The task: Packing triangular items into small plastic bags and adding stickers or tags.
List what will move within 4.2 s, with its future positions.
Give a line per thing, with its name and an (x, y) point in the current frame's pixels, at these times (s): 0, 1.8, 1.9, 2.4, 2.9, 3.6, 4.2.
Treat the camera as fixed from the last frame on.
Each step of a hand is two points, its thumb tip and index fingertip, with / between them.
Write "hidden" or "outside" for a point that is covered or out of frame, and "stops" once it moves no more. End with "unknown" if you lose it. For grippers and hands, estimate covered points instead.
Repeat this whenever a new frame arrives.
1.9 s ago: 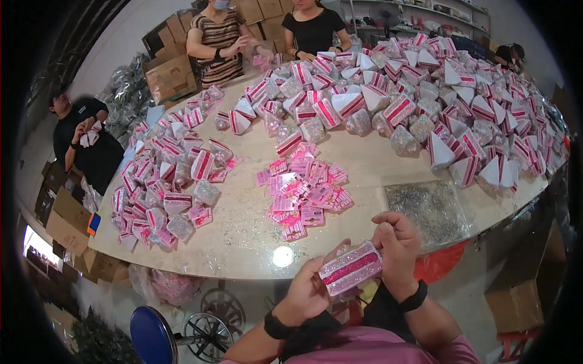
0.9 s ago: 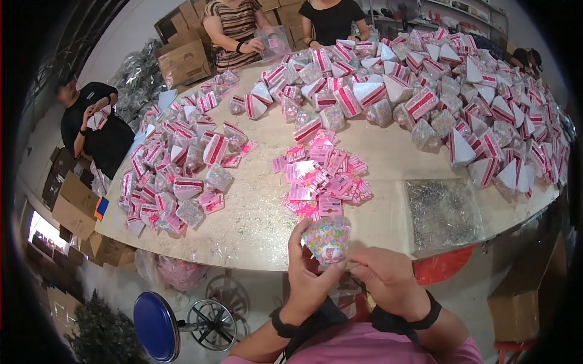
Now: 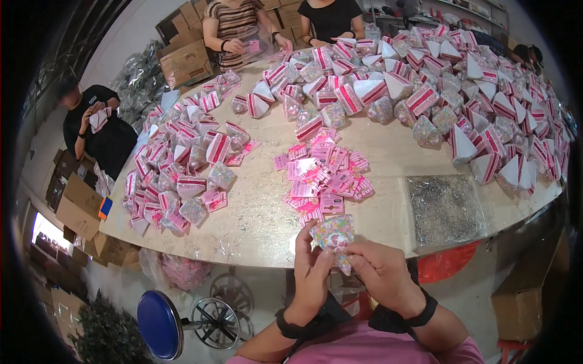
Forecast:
glittery cake-slice ornament: (333, 238) (328, 236) (327, 237) (339, 244) (349, 250) (347, 253) (347, 255)
left hand: (335, 249)/(313, 222) (341, 254)/(306, 226) (341, 254)/(306, 226) (341, 258)/(318, 224) (350, 256)/(342, 231) (353, 260)/(344, 232) (330, 245)/(338, 230)
right hand: (353, 260)/(347, 250) (359, 260)/(356, 248) (358, 261)/(355, 249) (367, 246)/(365, 236) (365, 233)/(361, 229) (362, 244)/(360, 241) (362, 239)/(357, 237)

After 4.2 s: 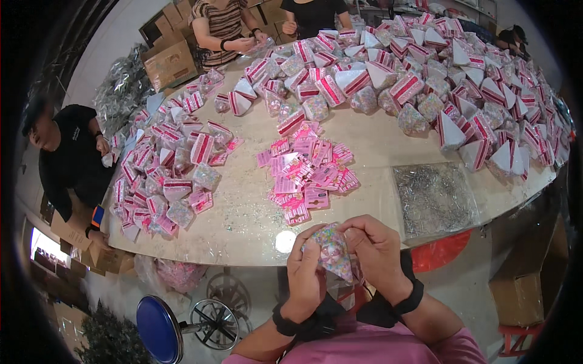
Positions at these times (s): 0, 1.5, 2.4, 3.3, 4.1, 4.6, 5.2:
glittery cake-slice ornament: (333, 250) (342, 214) (347, 216) (347, 216) (354, 220) (346, 217) (338, 218)
left hand: (316, 241)/(323, 225) (323, 207)/(324, 194) (351, 279)/(353, 278) (340, 280)/(340, 280) (347, 237)/(345, 192) (344, 238)/(332, 193) (348, 239)/(319, 203)
right hand: (347, 233)/(342, 232) (364, 238)/(357, 230) (361, 286)/(360, 279) (359, 295)/(352, 286) (357, 291)/(356, 278) (376, 254)/(372, 243) (359, 242)/(355, 234)

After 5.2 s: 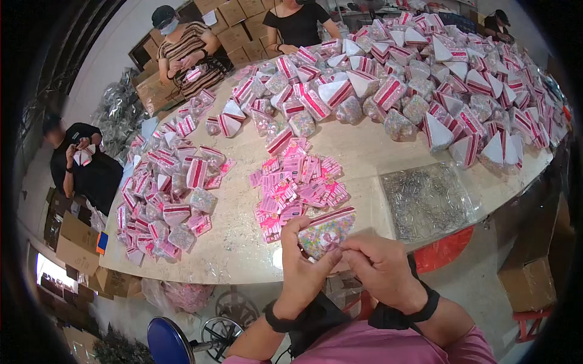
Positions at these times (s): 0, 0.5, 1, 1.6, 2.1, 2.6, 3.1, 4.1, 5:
glittery cake-slice ornament: (326, 233) (331, 233) (329, 231) (327, 231) (327, 228) (194, 184) hidden hidden hidden
pink paper tag: hidden hidden hidden (375, 292) (290, 238) (232, 194) hidden hidden hidden
left hand: (340, 251)/(309, 220) (340, 254)/(311, 222) (332, 253)/(312, 224) (333, 252)/(309, 222) (333, 252)/(321, 225) (207, 202)/(177, 186) (292, 234)/(281, 201) (315, 208)/(298, 168) (328, 262)/(328, 227)
right hand: (349, 254)/(345, 247) (347, 256)/(344, 247) (350, 254)/(347, 251) (350, 250)/(341, 250) (348, 246)/(349, 238) (350, 263)/(347, 254) (430, 213)/(426, 203) (419, 208)/(420, 202) (422, 195)/(422, 190)

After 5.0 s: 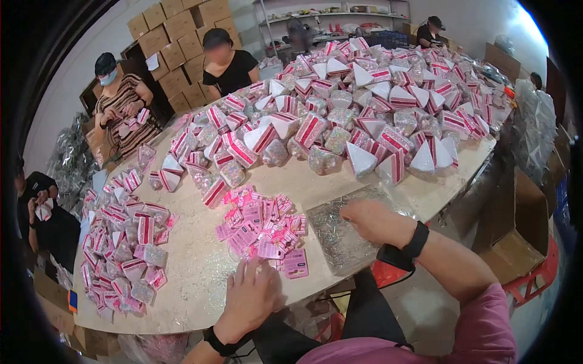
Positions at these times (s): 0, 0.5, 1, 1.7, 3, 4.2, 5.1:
glittery cake-slice ornament: (391, 169) (391, 169) (391, 169) (391, 169) (391, 169) (397, 174) (259, 195)
left hand: (276, 297)/(268, 266) (269, 301)/(270, 270) (284, 298)/(281, 269) (346, 214)/(341, 209) (352, 206)/(348, 217) (393, 161)/(404, 155) (258, 207)/(246, 196)
right hand: (351, 221)/(351, 217) (348, 212)/(351, 208) (351, 204)/(352, 205) (356, 212)/(356, 211) (361, 200)/(362, 197) (366, 230)/(363, 220) (372, 221)/(371, 220)

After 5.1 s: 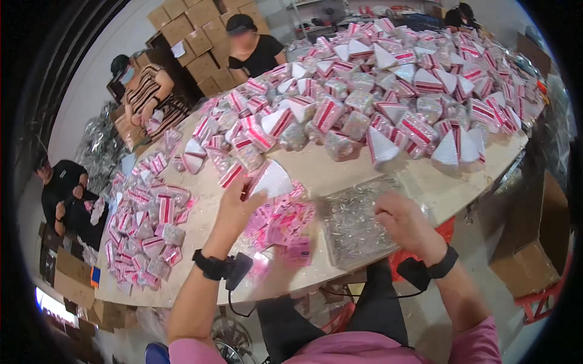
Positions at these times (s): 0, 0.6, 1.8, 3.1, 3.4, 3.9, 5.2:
glittery cake-slice ornament: (268, 181) (274, 199) (265, 211) stops
pink paper tag: hidden hidden (289, 222) (260, 255) (271, 260) hidden (307, 317)
thin silver hanging string: hidden hidden (288, 211) (258, 243) (266, 248) hidden (281, 296)
left hand: (265, 193)/(255, 182) (284, 230)/(285, 209) (266, 196)/(267, 198) (244, 248)/(246, 249) (264, 257)/(265, 251) (257, 259)/(257, 258) (278, 304)/(273, 297)
right hand: (381, 216)/(379, 214) (361, 222)/(361, 218) (306, 211)/(309, 208) (272, 244)/(274, 243) (270, 246)/(270, 244) (279, 249)/(280, 246) (286, 300)/(286, 301)

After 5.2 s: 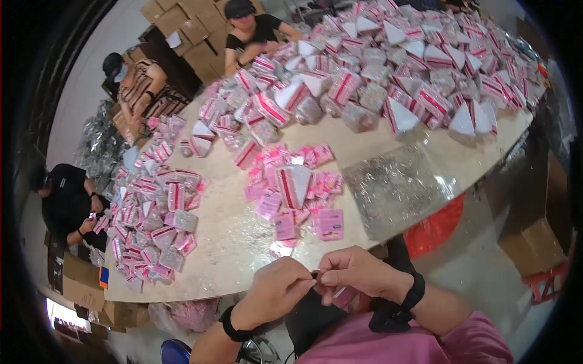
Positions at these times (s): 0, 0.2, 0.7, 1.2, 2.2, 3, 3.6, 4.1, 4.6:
glittery cake-slice ornament: (293, 185) (293, 185) (293, 185) (293, 185) (293, 185) (284, 181) (269, 184) (274, 232) (277, 233)
pink paper tag: (344, 297) (353, 285) (376, 248) hidden hidden hidden hidden hidden hidden
thin silver hanging string: (315, 277) (319, 287) (334, 266) hidden hidden hidden hidden hidden hidden
left hand: (313, 285)/(307, 278) (317, 288)/(312, 284) (322, 256)/(318, 260) (373, 272)/(379, 226) (302, 208)/(292, 204) (296, 195)/(280, 175) (281, 188)/(261, 171) (245, 219)/(265, 205) (268, 237)/(286, 214)
right hand: (321, 280)/(320, 281) (319, 290)/(319, 286) (348, 276)/(345, 268) (378, 251)/(369, 256) (366, 265)/(364, 255) (362, 269)/(360, 258) (350, 267)/(350, 252) (339, 249)/(330, 240) (298, 262)/(292, 253)

